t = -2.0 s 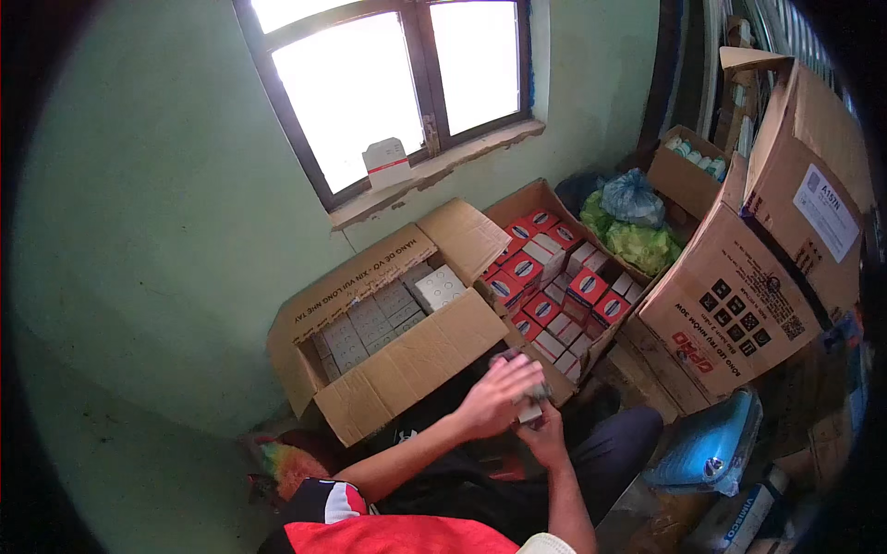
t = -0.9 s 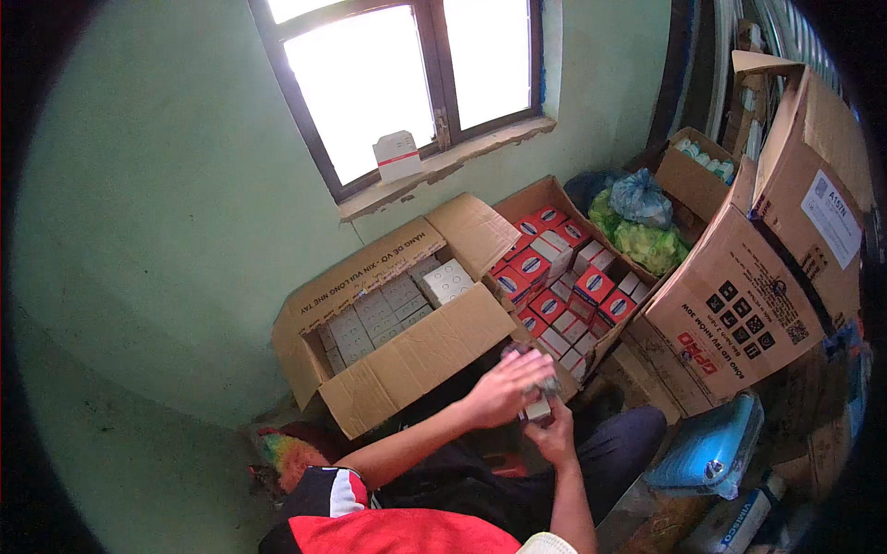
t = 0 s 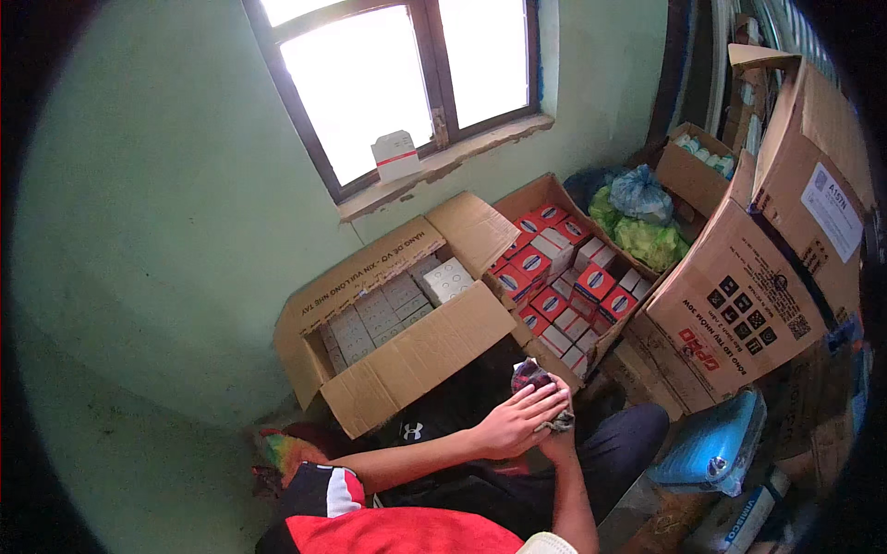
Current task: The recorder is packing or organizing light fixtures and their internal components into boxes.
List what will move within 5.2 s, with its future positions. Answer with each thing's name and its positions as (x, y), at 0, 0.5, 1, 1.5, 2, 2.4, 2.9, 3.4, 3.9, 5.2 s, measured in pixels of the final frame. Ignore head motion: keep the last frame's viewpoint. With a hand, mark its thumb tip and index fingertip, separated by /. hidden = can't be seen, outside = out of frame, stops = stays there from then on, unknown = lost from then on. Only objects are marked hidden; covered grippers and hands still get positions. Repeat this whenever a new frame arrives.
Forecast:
white plastic electrical box: (545, 395) (528, 399) (521, 397) (504, 421) (513, 421) (508, 423) (525, 402) (518, 417) (516, 417) (509, 402)
gray and red cleaning cloth: (541, 391) (527, 367) (508, 352) (513, 392) (519, 391) (521, 390) (564, 390) (545, 394) (534, 395) (530, 403)
left hand: (540, 428)/(564, 401) (521, 385)/(535, 353) (502, 352)/(514, 358) (503, 382)/(516, 389) (497, 369)/(526, 373) (494, 371)/(522, 373) (531, 411)/(530, 397) (512, 405)/(504, 398) (513, 408)/(511, 396) (494, 400)/(496, 382)
right hand: (526, 416)/(555, 376) (527, 424)/(526, 396) (518, 431)/(522, 412) (501, 455)/(497, 412) (499, 459)/(507, 400) (489, 465)/(502, 399) (520, 420)/(537, 392) (504, 443)/(538, 400) (531, 400)/(533, 381) (524, 396)/(526, 380)

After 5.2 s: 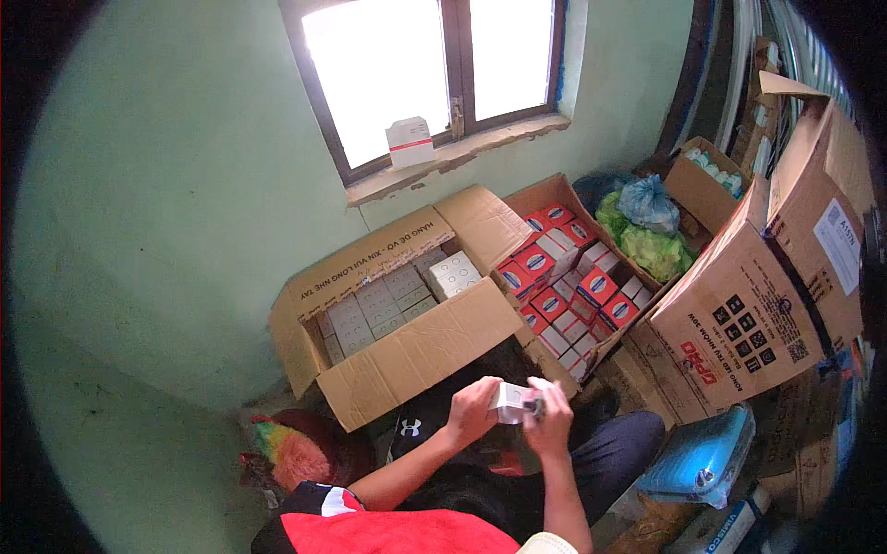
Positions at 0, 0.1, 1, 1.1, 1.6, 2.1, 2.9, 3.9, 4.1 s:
white plastic electrical box: (511, 403) (528, 412) (511, 400) (510, 404) (505, 403) (498, 397) (484, 406) (524, 390) (524, 408)
gray and red cleaning cloth: (534, 406) (506, 414) (542, 405) (524, 414) (519, 412) (529, 398) (564, 399) (475, 361) (464, 354)
left hand: (496, 401)/(501, 382) (505, 408)/(508, 389) (493, 403)/(498, 390) (496, 401)/(503, 388) (507, 402)/(503, 393) (482, 391)/(482, 386) (464, 381)/(467, 377) (479, 385)/(468, 341) (461, 355)/(447, 322)
right hand: (529, 398)/(531, 382) (502, 402)/(504, 382) (538, 399)/(540, 382) (525, 405)/(526, 381) (516, 404)/(521, 377) (522, 398)/(527, 376) (588, 383)/(561, 373) (516, 408)/(525, 392) (530, 403)/(540, 397)

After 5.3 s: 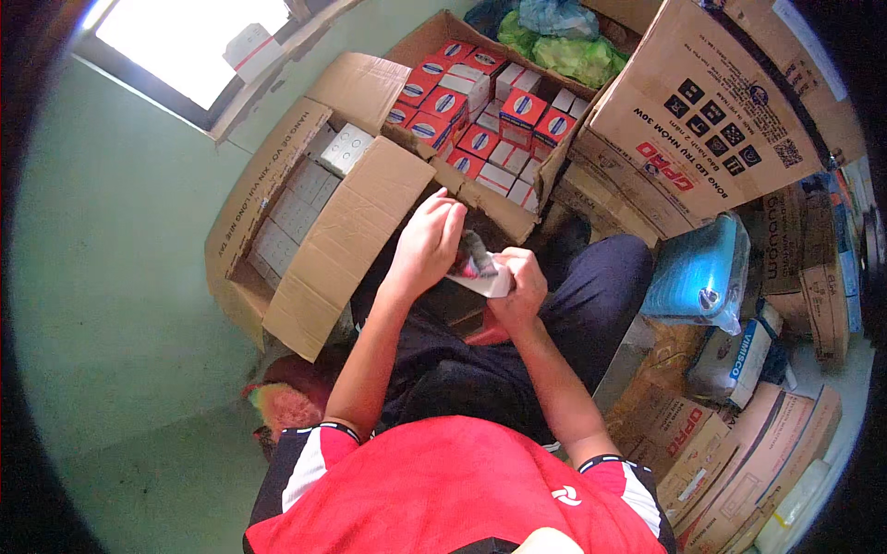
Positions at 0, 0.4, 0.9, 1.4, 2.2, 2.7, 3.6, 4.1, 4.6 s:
white plastic electrical box: (481, 277) (479, 276) (463, 275) (460, 289) (467, 288) (433, 271) (455, 274) (462, 268) (480, 266)
gray and red cleaning cloth: (471, 253) (463, 260) (504, 294) (500, 269) (506, 267) (543, 224) (467, 251) (498, 246) hidden
left hand: (458, 214)/(464, 218) (460, 217)/(463, 222) (501, 251)/(502, 253) (488, 226)/(497, 226) (480, 305)/(470, 248) (429, 273)/(397, 263) (464, 281)/(444, 262) stops
right hand: (483, 266)/(499, 261) (476, 273)/(493, 261) (482, 274)/(494, 264) (460, 280)/(509, 228) (463, 295)/(475, 258) (525, 236)/(560, 211) (464, 263)/(462, 234) (498, 241)/(489, 225) (451, 281)/(437, 262)

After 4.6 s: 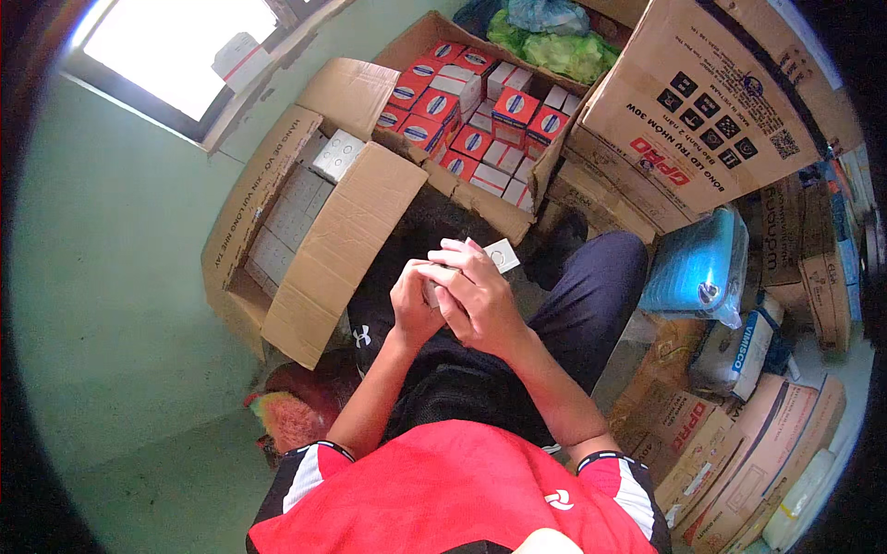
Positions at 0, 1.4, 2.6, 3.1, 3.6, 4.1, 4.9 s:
white plastic electrical box: (474, 270) (416, 270) (296, 226) (290, 197) (305, 141) (320, 140) (312, 146)
gray and red cleaning cloth: hidden (476, 282) (479, 298) (477, 293) (461, 284) stops
left hand: (459, 282)/(437, 267) (377, 269)/(379, 259) (291, 236)/(272, 238) (289, 209)/(270, 207) (307, 147)/(290, 137) (312, 149)/(296, 141) (302, 140)/(295, 147)
right hand: (444, 288)/(430, 268) (466, 271)/(456, 282) (471, 270)/(466, 292) (468, 265)/(466, 284) (444, 275)/(450, 284) (441, 280)/(447, 286) (438, 279)/(444, 284)

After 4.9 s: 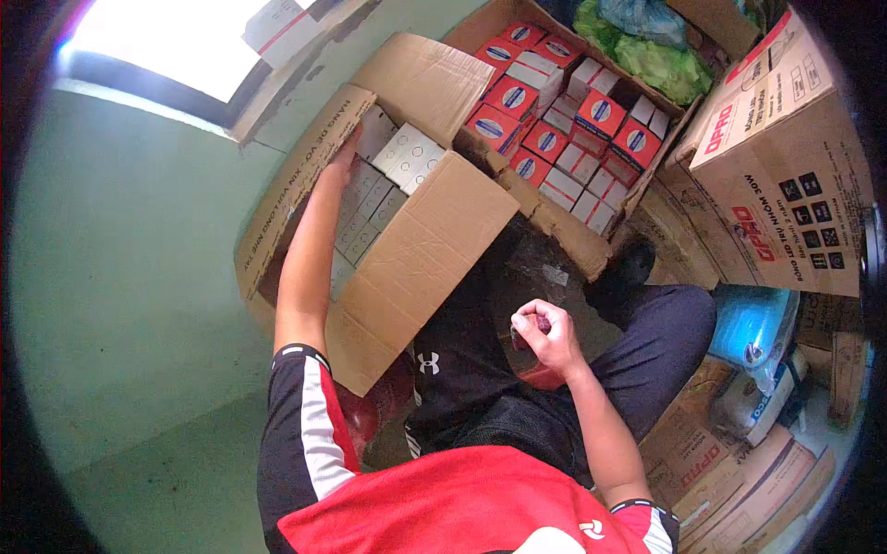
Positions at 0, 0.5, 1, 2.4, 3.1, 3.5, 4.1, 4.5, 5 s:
white plastic electrical box: (371, 132) (388, 132) (394, 138) stops
gray and red cleaning cloth: (531, 328) (534, 328) (543, 322) (525, 355) (548, 327) (527, 353) (533, 363) (540, 362) (558, 337)
white plastic electrical box: (409, 158) (409, 158) (409, 158) (485, 346) (535, 350) (539, 349) (520, 333) (526, 334) (541, 350)
left hand: (359, 124)/(349, 128) (366, 127)/(363, 130) (351, 131)/(339, 131) (404, 292)/(439, 289) (487, 292)/(511, 300) (486, 290)/(513, 299) (475, 288)/(498, 295) (481, 288)/(503, 296) (503, 291)/(525, 303)
right hand: (514, 319)/(518, 323) (516, 320)/(520, 323) (509, 313)/(514, 317) (520, 365)/(528, 332) (524, 354)/(533, 304) (516, 369)/(519, 328) (530, 374)/(529, 337) (537, 374)/(538, 337) (542, 353)/(551, 311)

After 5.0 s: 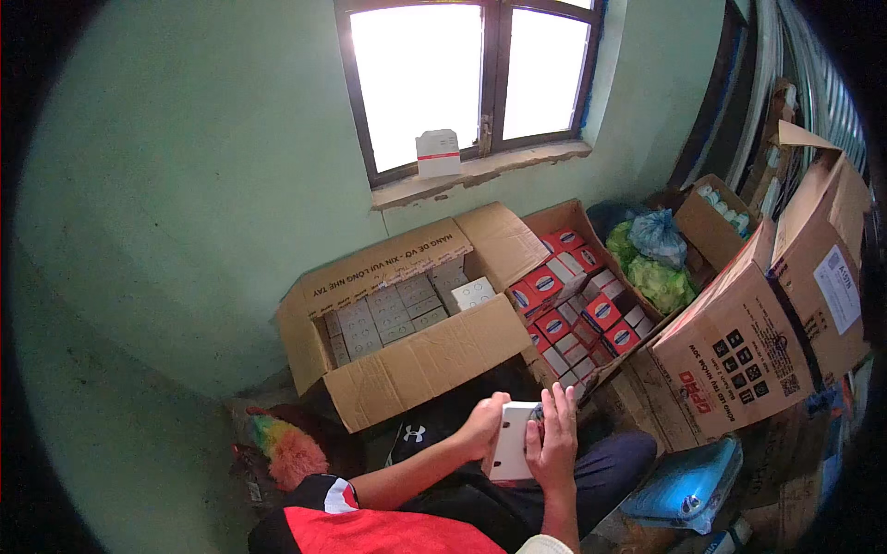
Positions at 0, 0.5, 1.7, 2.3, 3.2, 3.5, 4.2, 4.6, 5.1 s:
gray and red cleaning cloth: (539, 417) (508, 426) (543, 411) (513, 403) (540, 407) (536, 398) (519, 373) (533, 385) (565, 387)
white plastic electrical box: (516, 440) (522, 435) (534, 407) (514, 393) (531, 403) (533, 407) (535, 413) (540, 420) (547, 429)
left hand: (502, 391)/(514, 406) (502, 389)/(512, 403) (535, 416)/(553, 390) (523, 399)/(521, 385) (543, 414)/(550, 399) (537, 404)/(542, 394) (515, 390)/(522, 370) (531, 403)/(539, 376) (546, 415)/(561, 389)
right hand: (524, 427)/(540, 397) (507, 438)/(518, 406) (525, 420)/(544, 399) (505, 414)/(548, 378) (524, 425)/(563, 391) (528, 430)/(561, 399) (550, 437)/(575, 407) (564, 430)/(583, 403) (592, 412)/(590, 405)

